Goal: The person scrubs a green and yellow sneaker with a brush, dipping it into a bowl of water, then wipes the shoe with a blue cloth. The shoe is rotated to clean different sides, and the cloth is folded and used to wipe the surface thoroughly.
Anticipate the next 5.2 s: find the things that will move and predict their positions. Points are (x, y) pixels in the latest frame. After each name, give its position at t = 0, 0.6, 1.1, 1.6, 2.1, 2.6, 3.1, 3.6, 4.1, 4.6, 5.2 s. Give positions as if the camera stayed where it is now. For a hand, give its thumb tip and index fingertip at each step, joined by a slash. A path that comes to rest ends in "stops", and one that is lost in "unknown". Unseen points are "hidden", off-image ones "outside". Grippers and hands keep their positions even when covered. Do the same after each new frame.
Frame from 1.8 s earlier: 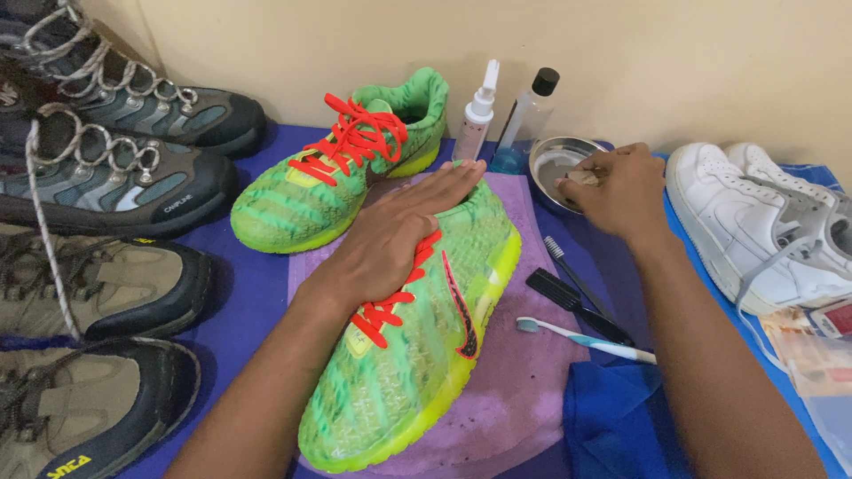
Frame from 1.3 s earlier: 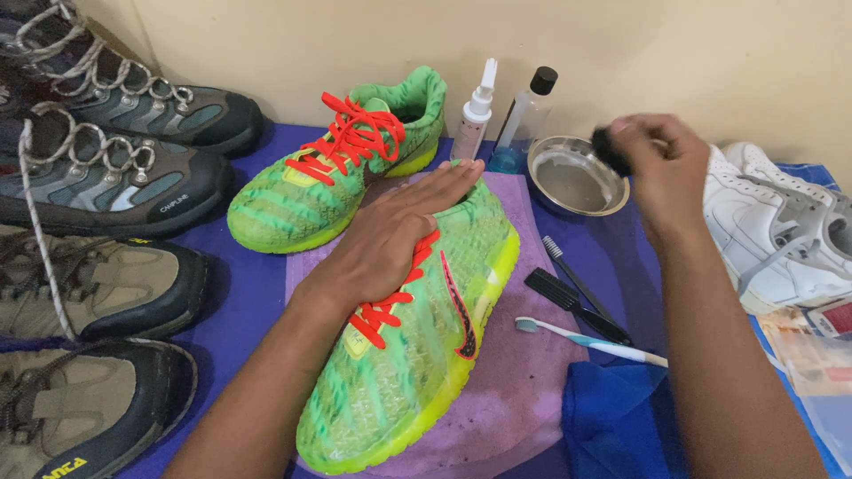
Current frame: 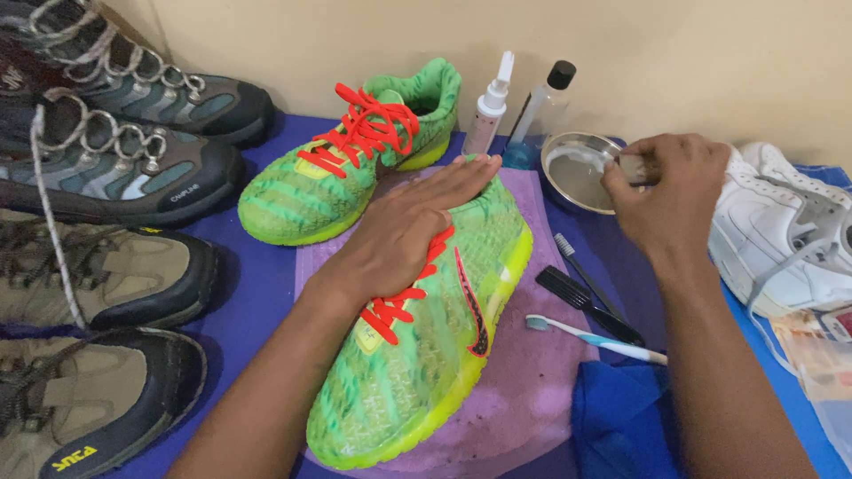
green and yellow sneaker with red laces: (423, 319) (427, 323) (427, 323) (445, 289) (395, 352) (422, 319) (423, 320) (426, 321) (425, 317) (424, 326) (423, 327)
wooden shoe brush with black bristles: (631, 168) (494, 310) (505, 254) hidden hidden hidden (483, 356) (456, 404) (433, 444) (493, 329) (447, 359)
left hand: (440, 220)/(498, 168) (442, 224)/(498, 171) (446, 225)/(501, 174) (461, 226)/(509, 180) (446, 227)/(504, 174) (455, 220)/(505, 187) (448, 221)/(504, 194) (448, 225)/(506, 188) (444, 217)/(504, 181) (464, 226)/(512, 186) (456, 227)/(514, 188)
right hand: (610, 170)/(627, 155) (494, 291)/(501, 284) (511, 256)/(505, 249) (387, 398)/(408, 369) (399, 334)/(421, 322) (489, 310)/(485, 315) (507, 344)/(493, 343) (514, 296)/(505, 311) (427, 269)/(433, 263) (491, 320)/(485, 325) (464, 350)/(468, 344)

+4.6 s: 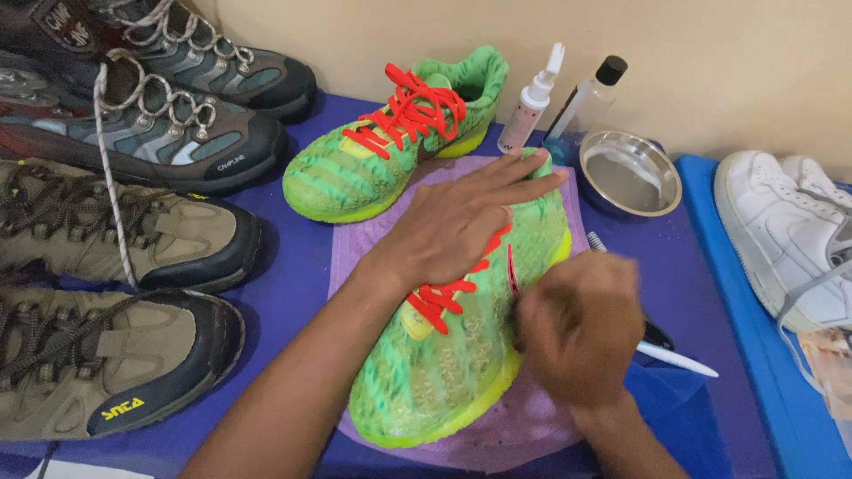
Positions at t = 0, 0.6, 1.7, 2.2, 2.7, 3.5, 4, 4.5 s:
wooden shoe brush with black bristles: (532, 317) (489, 341) (538, 238) (561, 199) (566, 194) (558, 206) (549, 204) (531, 221)
left hand: (512, 213)/(562, 177) (503, 214)/(564, 179) (494, 210)/(550, 167) (474, 194)/(537, 164) (484, 204)/(537, 147) (489, 204)/(543, 146) (492, 200)/(546, 130) (487, 197)/(540, 132)
right hand: (532, 308)/(524, 313) (509, 333)/(509, 329) (534, 216)/(540, 224) (567, 168)/(572, 181) (544, 167)/(555, 177) (538, 179)/(547, 189) (557, 175)/(553, 189) (554, 170)/(541, 192)

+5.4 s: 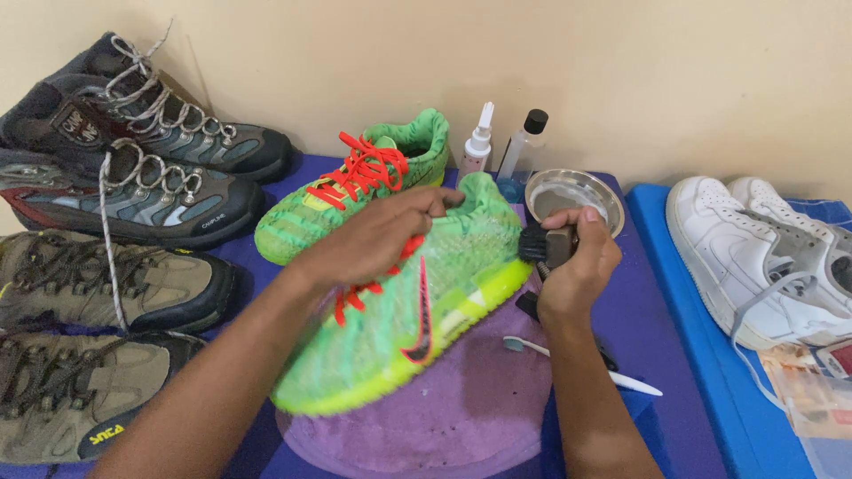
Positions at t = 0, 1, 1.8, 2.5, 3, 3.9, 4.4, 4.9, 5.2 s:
green and yellow sneaker with red laces: (410, 295) (390, 298) (395, 299) (398, 297) (403, 299) (408, 272) (428, 272) (436, 274) (441, 280)
wooden shoe brush with black bristles: (549, 245) (503, 279) (500, 292) (520, 302) (530, 309) (565, 313) (556, 314) (476, 375) (477, 390)
left hand: (427, 213)/(449, 226) (355, 321)/(312, 282) (397, 343)/(347, 295) (391, 350)/(297, 294) (332, 337)/(246, 291) (347, 189)/(390, 184) (393, 227)/(381, 181) (401, 235)/(385, 183) (409, 229)/(418, 194)
right hand: (586, 213)/(546, 228) (513, 237)/(490, 253) (512, 269)/(507, 281) (541, 283)/(523, 289) (555, 294)/(534, 296) (606, 304)/(567, 304) (592, 301)/(555, 301) (460, 399)/(465, 396) (472, 407)/(476, 394)

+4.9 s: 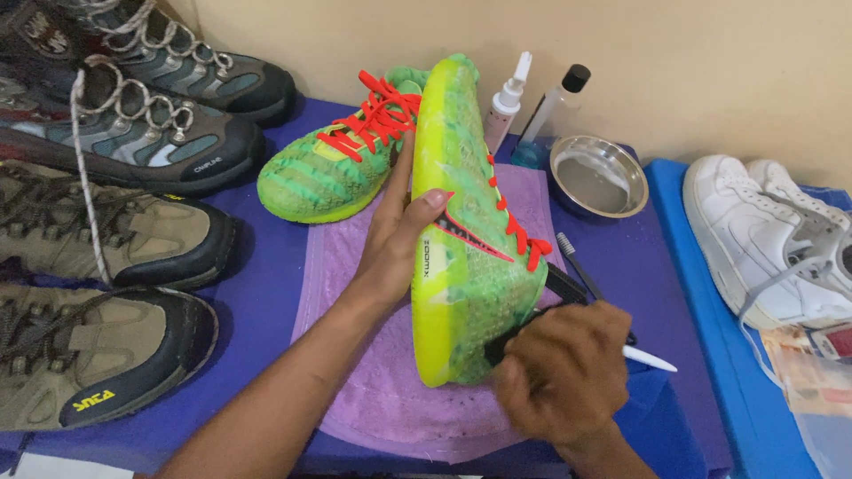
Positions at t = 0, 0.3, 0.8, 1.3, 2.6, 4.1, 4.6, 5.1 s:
green and yellow sneaker with red laces: (469, 237) (472, 244) (484, 262) (490, 262) (480, 261) (453, 206) (401, 256) (392, 265)
wooden shoe brush with black bristles: (513, 346) (521, 362) (501, 355) (487, 351) (668, 281) hidden (562, 246) (562, 246)
blue cloth: (655, 419) (655, 419) (655, 419) (655, 419) (655, 419) (655, 419) (610, 412) (660, 418)
left hand: (438, 191)/(414, 133) (447, 185)/(450, 148) (458, 196)/(452, 167) (466, 206)/(460, 169) (438, 205)/(462, 183) (446, 268)/(424, 187) (407, 321)/(373, 251) (393, 329)/(366, 270)
right hand: (496, 370)/(498, 367) (518, 380)/(516, 366) (507, 370)/(504, 370) (453, 289)/(461, 287) (739, 310)/(662, 279) (567, 257)/(576, 224) (596, 424)/(616, 392) (705, 355)/(705, 339)

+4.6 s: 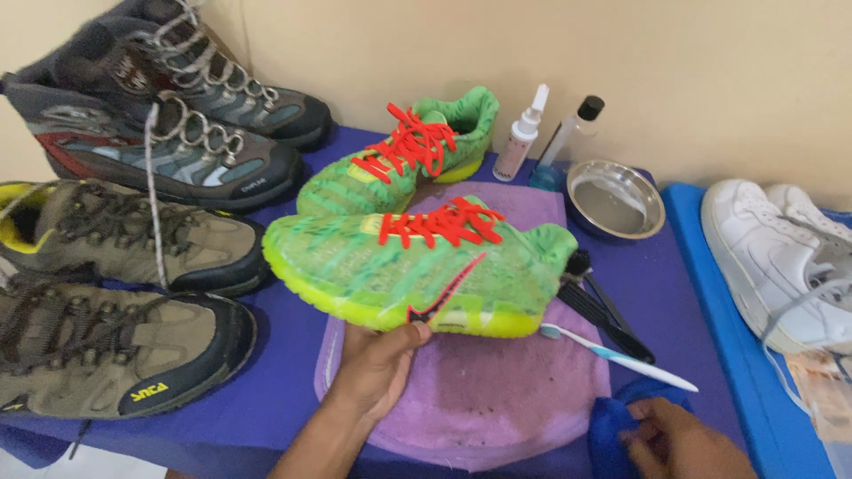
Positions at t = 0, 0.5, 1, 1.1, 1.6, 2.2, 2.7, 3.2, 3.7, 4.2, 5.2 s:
green and yellow sneaker with red laces: (423, 269) (415, 278) (403, 280) (404, 280) (403, 282) (398, 283) (414, 275) (414, 288) (418, 275) (422, 287) (433, 260)
blue cloth: (626, 423) (661, 407) (489, 284) (496, 273) (474, 284) (463, 296) (457, 320) (469, 313) (439, 321) (432, 319) (409, 301)
left hand: (429, 330)/(397, 265) (415, 338)/(391, 283) (419, 352)/(399, 298) (424, 357)/(403, 296) (421, 359)/(402, 295) (417, 353)/(399, 297) (320, 322)/(360, 268) (318, 328)/(354, 266) (318, 341)/(361, 289) (321, 337)/(353, 275) (331, 412)/(360, 348)
right hand: (615, 443)/(635, 412) (718, 368)/(719, 353) (464, 319)/(516, 252) (444, 308)/(519, 223) (510, 232)/(523, 270) (431, 325)/(447, 262) (422, 351)/(401, 310) (511, 327)/(478, 292) (405, 346)/(370, 315) (458, 351)/(466, 324) (349, 363)/(326, 306)

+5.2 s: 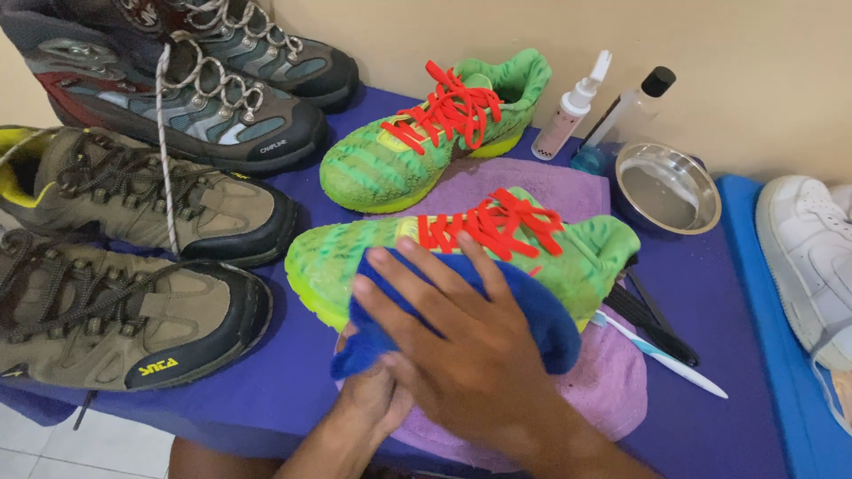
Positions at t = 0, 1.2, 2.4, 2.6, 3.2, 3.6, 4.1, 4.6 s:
green and yellow sneaker with red laces: (459, 242) (449, 250) (454, 253) (458, 251) (462, 252) (471, 254) (513, 259) (467, 249)
blue cloth: (459, 303) (460, 317) (467, 313) (469, 315) (459, 311) (466, 322) (442, 304) (482, 314)
left hand: (345, 395)/(376, 329) (319, 311)/(391, 253) (321, 332)/(377, 279) (315, 369)/(361, 310) (283, 359)/(304, 314) (290, 344)/(296, 297) (320, 371)/(294, 279) (364, 351)/(289, 243)
right hand: (378, 362)/(353, 295) (463, 349)/(453, 322) (424, 402)/(374, 362) (409, 391)/(377, 341) (409, 379)/(374, 342) (412, 383)/(399, 345) (321, 436)/(294, 327) (460, 358)/(426, 336)

